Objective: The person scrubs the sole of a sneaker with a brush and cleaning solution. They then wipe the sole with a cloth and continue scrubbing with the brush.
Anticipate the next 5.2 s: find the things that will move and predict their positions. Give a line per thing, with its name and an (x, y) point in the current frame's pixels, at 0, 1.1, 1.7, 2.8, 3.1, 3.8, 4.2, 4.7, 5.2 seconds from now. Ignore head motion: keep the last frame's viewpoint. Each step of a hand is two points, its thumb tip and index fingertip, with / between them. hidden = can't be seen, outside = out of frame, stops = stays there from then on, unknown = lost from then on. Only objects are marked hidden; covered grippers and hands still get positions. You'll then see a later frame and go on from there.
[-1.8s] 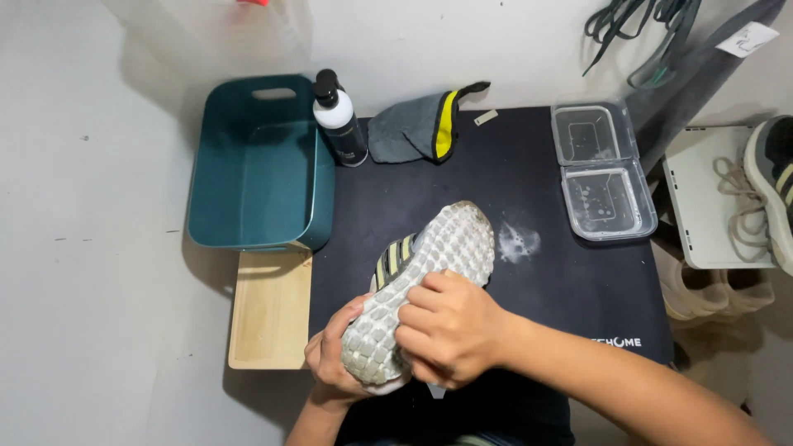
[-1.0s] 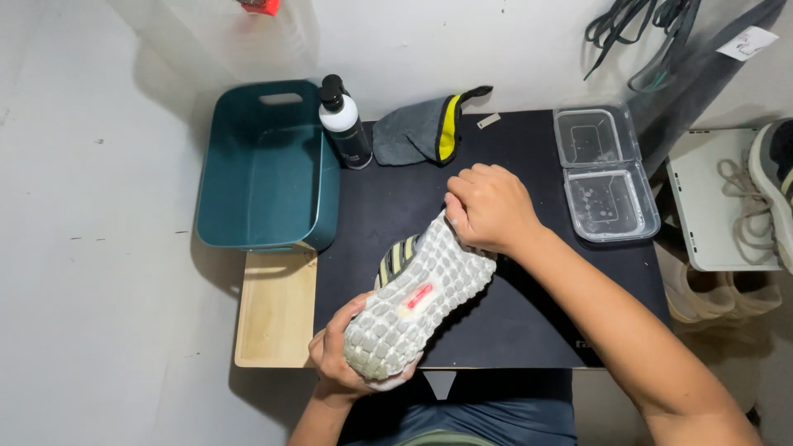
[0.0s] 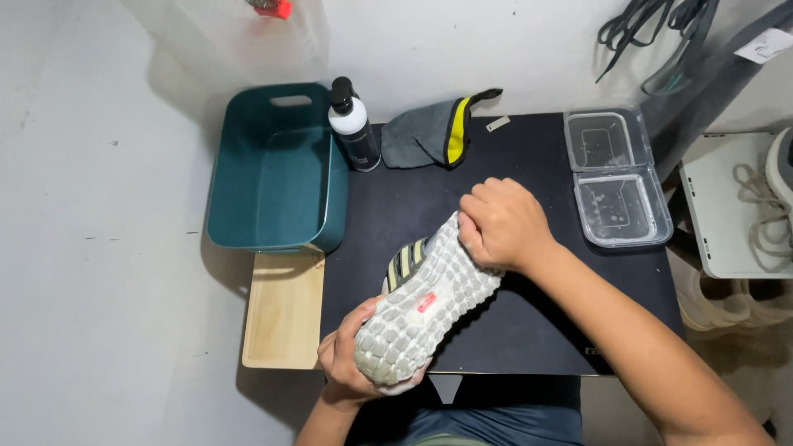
right hand: (465, 215)/(482, 223) (466, 227)/(483, 234) (470, 224)/(488, 231) (450, 230)/(469, 234) (442, 321)/(462, 308) (463, 220)/(481, 226) (467, 227)/(481, 233) (443, 228)/(461, 232) (420, 243)/(440, 245)

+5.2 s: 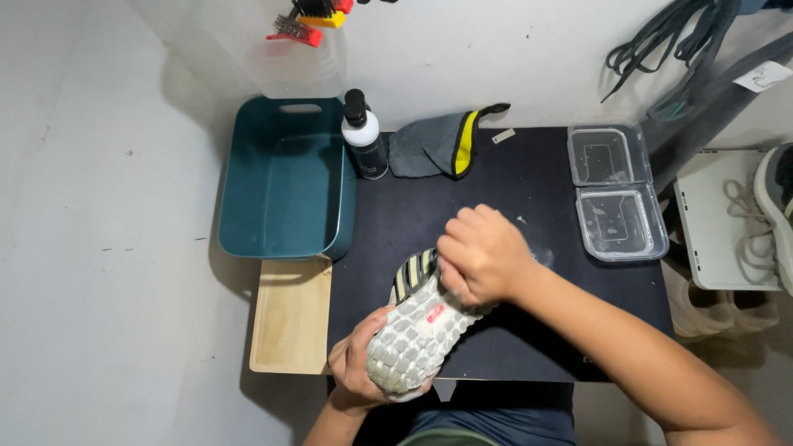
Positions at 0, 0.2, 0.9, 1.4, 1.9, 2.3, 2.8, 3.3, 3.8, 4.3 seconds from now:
black and grey striped sneaker with white knobby sole: (431, 312) (432, 312) (441, 296) (440, 286) (437, 286) (437, 307) stops
left hand: (433, 369)/(380, 318) (431, 372)/(381, 318) (389, 348)/(383, 326) (413, 373)/(381, 322) (429, 373)/(381, 318) (436, 372)/(382, 317) (433, 367)/(380, 313) stops
right hand: (440, 258)/(457, 260) (449, 240)/(466, 247) (372, 396)/(394, 378) (390, 373)/(416, 358) (410, 327)/(431, 317) (463, 219)/(480, 226) (474, 207)/(489, 215) (480, 207)/(497, 215) (478, 211)/(494, 219) (455, 231)/(472, 237)

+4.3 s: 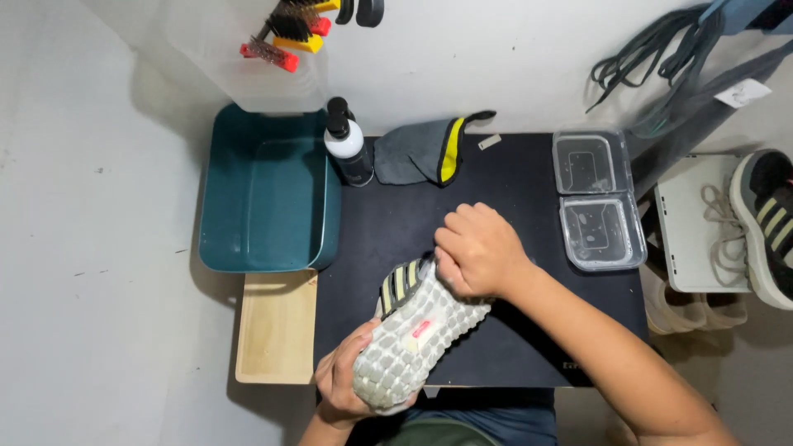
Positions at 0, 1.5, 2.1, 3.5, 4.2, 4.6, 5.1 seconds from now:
black and grey striped sneaker with white knobby sole: (421, 325) (423, 331) (406, 317) (397, 319) (389, 322) (389, 315) (394, 316)
wooden scrub brush with black bristles: hidden (533, 278) (515, 330) (483, 358) (471, 366) (476, 358) (484, 365)
left hand: (415, 385)/(366, 336) (414, 395)/(360, 346) (358, 366)/(337, 330) (408, 366)/(399, 338) (424, 377)/(419, 357) (422, 365)/(425, 349) (422, 353)/(430, 326)
right hand: (438, 248)/(455, 254) (540, 241)/(531, 264) (513, 296)/(496, 261) (464, 346)/(476, 303) (458, 351)/(473, 310) (464, 342)/(477, 300) (468, 353)/(484, 302)

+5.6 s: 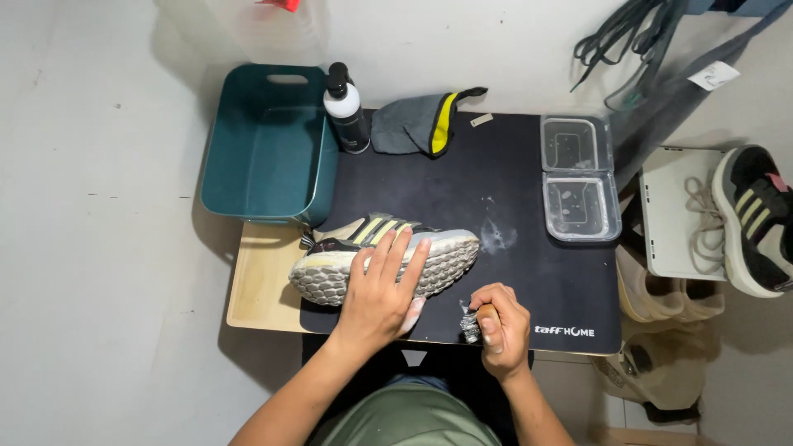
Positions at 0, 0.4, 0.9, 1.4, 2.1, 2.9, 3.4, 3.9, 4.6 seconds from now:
black and grey striped sneaker with white knobby sole: (384, 260) (404, 282) (401, 298) (384, 259) (375, 258) (369, 248) stops
wooden scrub brush with black bristles: (480, 322) (518, 342) (515, 340) (516, 312) (588, 203) (588, 118) (577, 119) (594, 125) (602, 127)
left hand: (418, 295)/(426, 242) (449, 319)/(420, 242) (439, 338)/(424, 285) (427, 285)/(432, 247) (401, 294)/(415, 230) (400, 285)/(414, 221) (398, 280)/(410, 213) stops
right hand: (489, 318)/(473, 312) (553, 336)/(507, 331) (551, 330)/(505, 329) (551, 299)/(502, 306) (576, 201)/(596, 173) (587, 130)/(596, 106) (576, 130)/(582, 110) (587, 139)/(604, 127) (593, 142)/(617, 115)

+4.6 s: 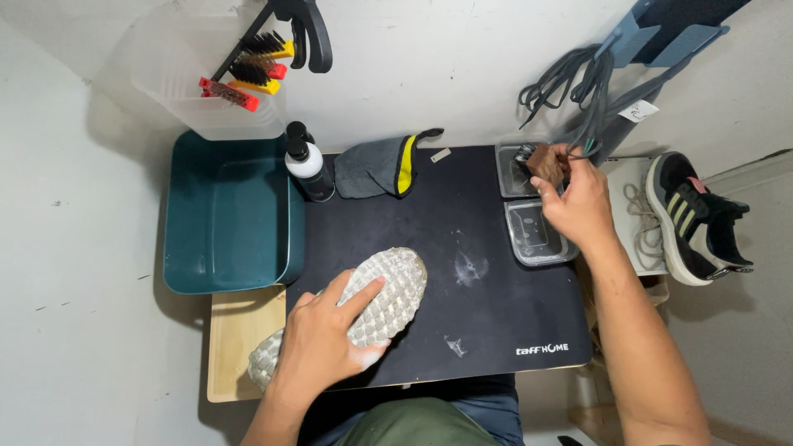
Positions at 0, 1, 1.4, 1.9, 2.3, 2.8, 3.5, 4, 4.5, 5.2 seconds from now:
black and grey striped sneaker with white knobby sole: (344, 316) (344, 317) (344, 318) (345, 317) (344, 315) (346, 314) (349, 316) (352, 332) (353, 336) (349, 319)
wooden scrub brush with black bristles: (543, 166) (542, 171) (542, 171) (543, 175) (559, 203) (539, 220) (529, 252) (486, 266) (437, 301) (364, 327)
left hand: (381, 344)/(381, 281) (382, 347)/(382, 284) (381, 345)/(381, 284) (382, 347)/(382, 284) (381, 346)/(381, 283) (383, 344)/(381, 281) (386, 343)/(363, 265) (376, 364)/(373, 285) (375, 372)/(384, 295) (372, 346)/(352, 286)
right hand: (537, 180)/(554, 154) (541, 187)/(551, 163) (542, 188)/(552, 163) (547, 193)/(554, 163) (550, 211)/(567, 182) (538, 231)/(542, 206) (537, 252)/(537, 225) (504, 264)/(490, 279) (424, 300)/(432, 289) (349, 363)/(368, 302)

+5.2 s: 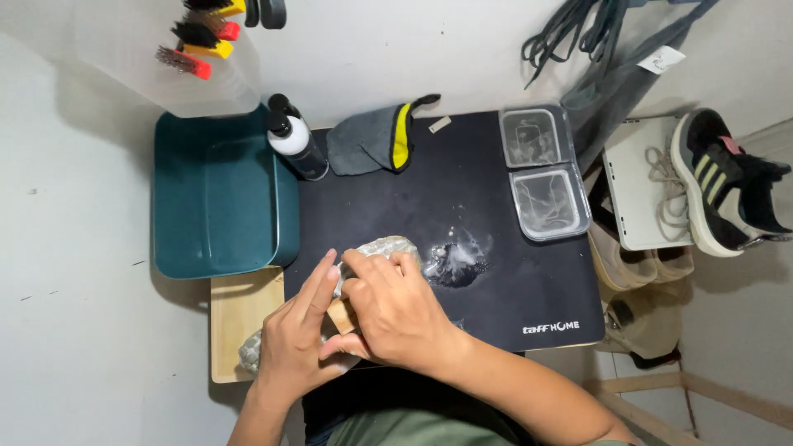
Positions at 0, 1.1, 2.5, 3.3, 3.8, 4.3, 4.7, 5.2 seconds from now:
black and grey striped sneaker with white knobby sole: (335, 304) (304, 294) (310, 308) (294, 329) (318, 320) (315, 319) (318, 320) (325, 317)
wooden scrub brush with black bristles: (347, 312) (326, 280) (332, 287) (319, 321) (393, 290) (368, 324) (382, 312) (346, 386)
grey and yellow cloth: (370, 140) (437, 223) (460, 287) (387, 162) stops
left hand: (361, 330)/(334, 269) (335, 316)/(314, 281) (351, 335)/(326, 290) (336, 332)/(315, 298) (347, 351)/(318, 289) (339, 348)/(306, 290) (343, 353)/(307, 289) (345, 342)/(303, 283)
right hand: (325, 352)/(349, 286) (445, 245)/(414, 214) (453, 303)/(450, 274) (310, 359)/(297, 273) (371, 309)/(391, 267) (346, 348)/(367, 296) (359, 340)/(377, 287) (342, 402)/(333, 356)

